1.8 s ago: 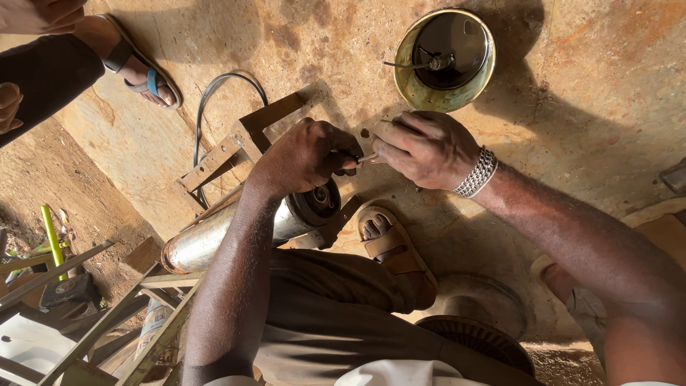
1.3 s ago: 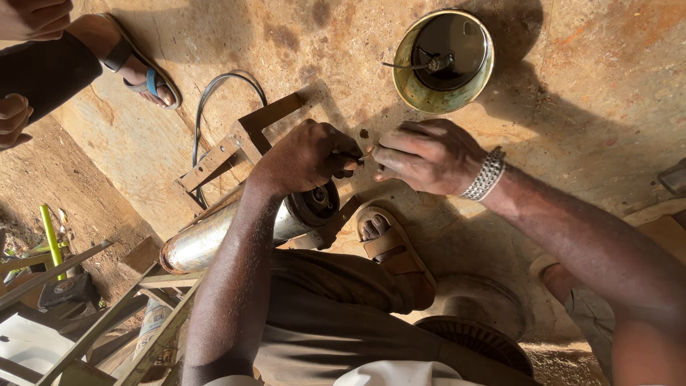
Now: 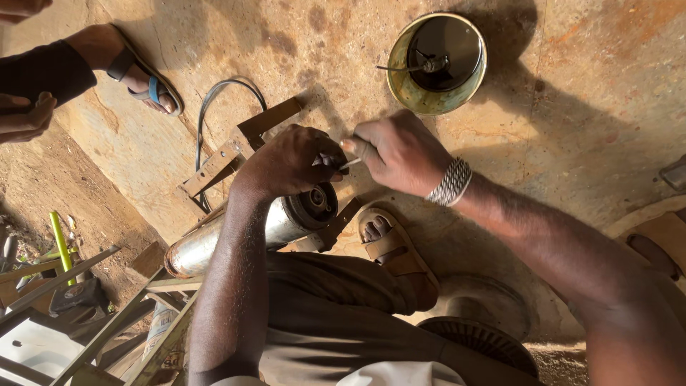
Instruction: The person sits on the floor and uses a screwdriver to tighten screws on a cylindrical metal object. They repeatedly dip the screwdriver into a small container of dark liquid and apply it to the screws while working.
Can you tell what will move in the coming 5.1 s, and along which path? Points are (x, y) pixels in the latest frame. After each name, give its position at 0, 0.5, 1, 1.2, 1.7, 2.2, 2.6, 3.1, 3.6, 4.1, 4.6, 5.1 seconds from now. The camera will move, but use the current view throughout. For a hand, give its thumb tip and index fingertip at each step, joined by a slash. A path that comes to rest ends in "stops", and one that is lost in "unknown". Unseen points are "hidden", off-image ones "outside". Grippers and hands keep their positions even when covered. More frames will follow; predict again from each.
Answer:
L-shaped metal hex key: (354, 162) (359, 163) (358, 161) (359, 162) (349, 162) (362, 173) (352, 187) (346, 203) (343, 202) (349, 196) (343, 201) (339, 199)
left hand: (335, 175)/(339, 167) (343, 171)/(350, 166) (341, 174)/(350, 167) (338, 173)/(349, 167) (320, 172)/(328, 164) (332, 199)/(331, 182) (322, 202)/(322, 194) (326, 211)/(328, 201) (335, 211)/(336, 198) (332, 205)/(337, 194) (335, 209)/(337, 193) (321, 205)/(328, 196)
right hand: (350, 141)/(361, 150) (367, 159)/(382, 165) (364, 156)/(375, 156) (370, 154)/(381, 148) (364, 154)/(383, 164) (380, 166)/(393, 162) (372, 186)/(382, 177) (360, 211)/(365, 192) (374, 241)/(357, 203) (361, 199)/(341, 172) (352, 196)/(380, 217) (351, 220)/(353, 190)

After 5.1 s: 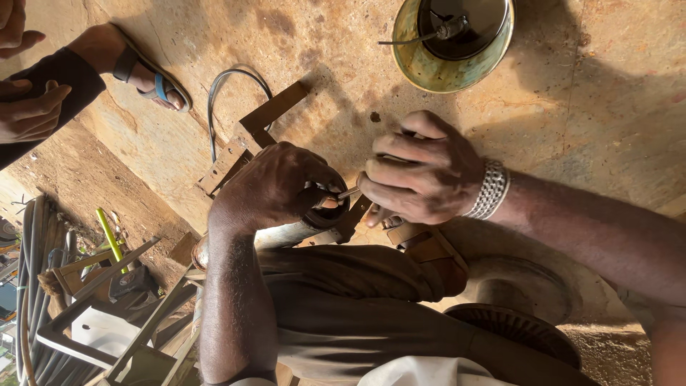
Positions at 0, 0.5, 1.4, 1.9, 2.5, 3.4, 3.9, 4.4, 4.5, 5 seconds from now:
L-shaped metal hex key: (350, 192) (360, 191) (379, 189) (379, 195) (379, 186) (373, 188) (375, 183) stops
left hand: (332, 198)/(340, 187) (337, 199)/(341, 189) (327, 202)/(312, 183) (337, 207)/(311, 192) (325, 205)/(317, 195) (326, 205)/(323, 193) stops
right hand: (365, 214)/(365, 180) (369, 197)/(377, 163) (405, 205)/(401, 186) (405, 204)/(395, 187) (395, 201)/(390, 182) (389, 184)/(414, 190) (384, 178)/(393, 168) (384, 183)/(410, 170) (385, 180)/(420, 194) (389, 191)/(384, 165)

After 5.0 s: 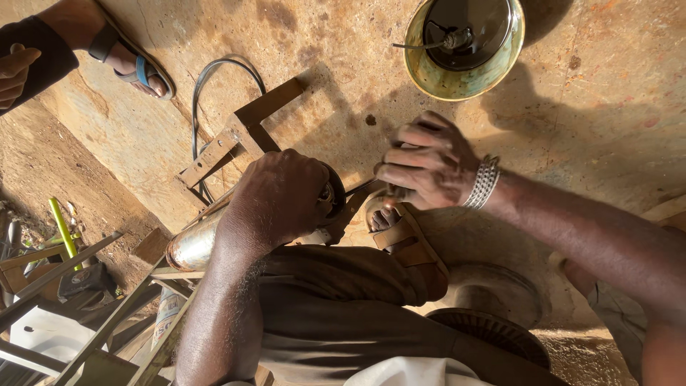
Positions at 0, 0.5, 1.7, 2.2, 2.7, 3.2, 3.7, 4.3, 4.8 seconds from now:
L-shaped metal hex key: (366, 184) (370, 172) (410, 178) (393, 117) (395, 108) (397, 123) (399, 128) (440, 108) (512, 29)
small metal bolt: hidden hidden hidden (398, 141) (372, 127) (340, 96) (355, 105) (408, 90) (484, 15)
left hand: (321, 204)/(315, 191) (317, 201)/(309, 194) (371, 158)/(374, 136) (392, 156)/(390, 138) (382, 136)/(376, 118) (322, 100)/(317, 87) (350, 107)/(337, 95) (394, 100)/(404, 84) (427, 22)/outside
right hand: (381, 194)/(378, 168) (383, 179)/(391, 154) (437, 165)/(430, 165) (409, 151)/(396, 148) (431, 138)/(412, 130) (427, 144)/(428, 125) (419, 148)/(416, 117) (426, 116)/(416, 86) (496, 36)/(517, 14)

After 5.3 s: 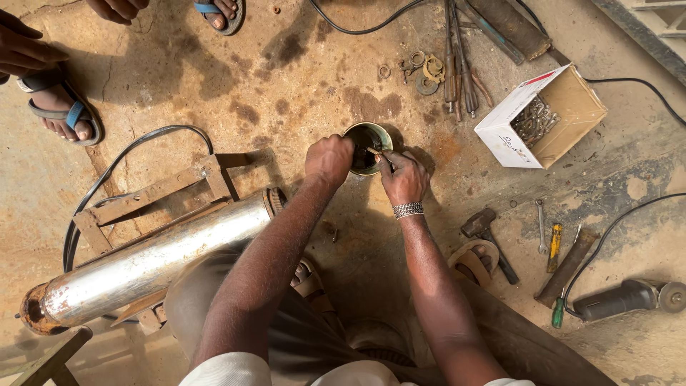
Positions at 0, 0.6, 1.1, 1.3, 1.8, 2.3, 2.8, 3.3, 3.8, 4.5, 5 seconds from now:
L-shaped metal hex key: (384, 157) (378, 152) (382, 147) (384, 147) (381, 146) (387, 153) (301, 201) (279, 209) (287, 206) (298, 202) (290, 207)
small metal bolt: (373, 150) (368, 146) (373, 142) (375, 141) (373, 142) (377, 147) (286, 197) hidden hidden hidden hidden
left hand: (334, 161)/(334, 150) (351, 141)/(327, 125) (351, 140)/(332, 126) (354, 143)/(336, 129) (352, 140)/(336, 131) (350, 144)/(345, 124) (282, 186)/(299, 179) (271, 201)/(286, 181) (266, 197)/(272, 192) (285, 204)/(289, 199) (288, 209)/(286, 204)
right hand: (376, 156)/(386, 153) (377, 153)/(383, 148) (382, 149)/(386, 144) (381, 148)/(386, 143) (380, 147)/(387, 143) (384, 155)/(391, 150) (295, 204)/(297, 191) (282, 219)/(286, 203) (280, 227)/(275, 205) (308, 208)/(314, 202) (298, 205)/(306, 205)

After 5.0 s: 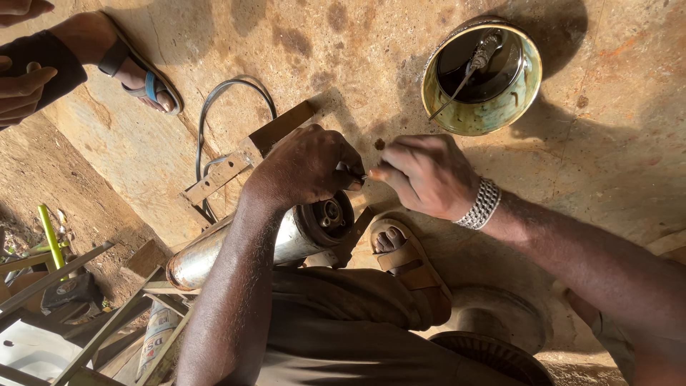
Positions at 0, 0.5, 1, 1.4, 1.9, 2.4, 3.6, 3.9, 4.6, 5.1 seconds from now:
right hand: (374, 175)/(390, 167) (372, 171)/(401, 189) (371, 143)/(384, 163) (378, 166)/(393, 185) (381, 198)/(376, 166) (373, 148)/(377, 151) (376, 174)/(390, 158) (383, 178)/(390, 176) (374, 172)/(389, 173) (367, 156)/(376, 143)

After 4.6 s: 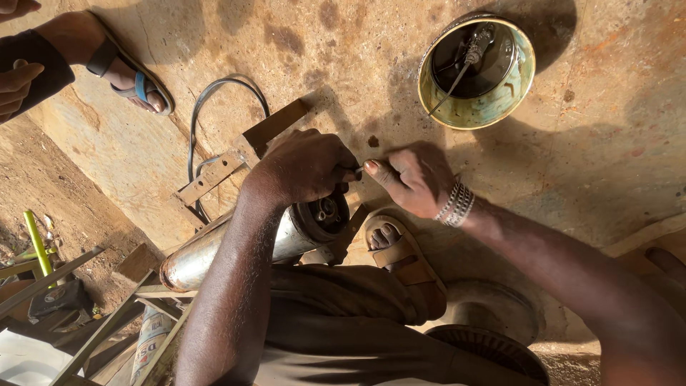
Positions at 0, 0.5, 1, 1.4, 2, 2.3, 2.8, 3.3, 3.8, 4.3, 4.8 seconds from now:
L-shaped metal hex key: (361, 169) (364, 174) (361, 173) (354, 174) (362, 162) (364, 169) (360, 167) (361, 170) (344, 179) (336, 183) (342, 185)
left hand: (352, 180)/(350, 177) (353, 181)/(349, 176) (353, 180)/(348, 180) (351, 181)/(342, 180) (349, 178)/(350, 170) (351, 180)/(347, 172) (353, 182)/(349, 172) (355, 181)/(352, 174) (326, 221)/(306, 202) (319, 219)/(310, 218) (326, 225)/(313, 213)
right hand: (368, 168)/(382, 169) (360, 152)/(369, 139) (366, 168)/(381, 197) (355, 166)/(367, 153) (365, 162)/(383, 184) (357, 171)/(373, 160) (364, 169)/(383, 182) (379, 170)/(367, 158) (384, 181)/(372, 166) (367, 191)/(371, 188) (363, 188)/(358, 169)

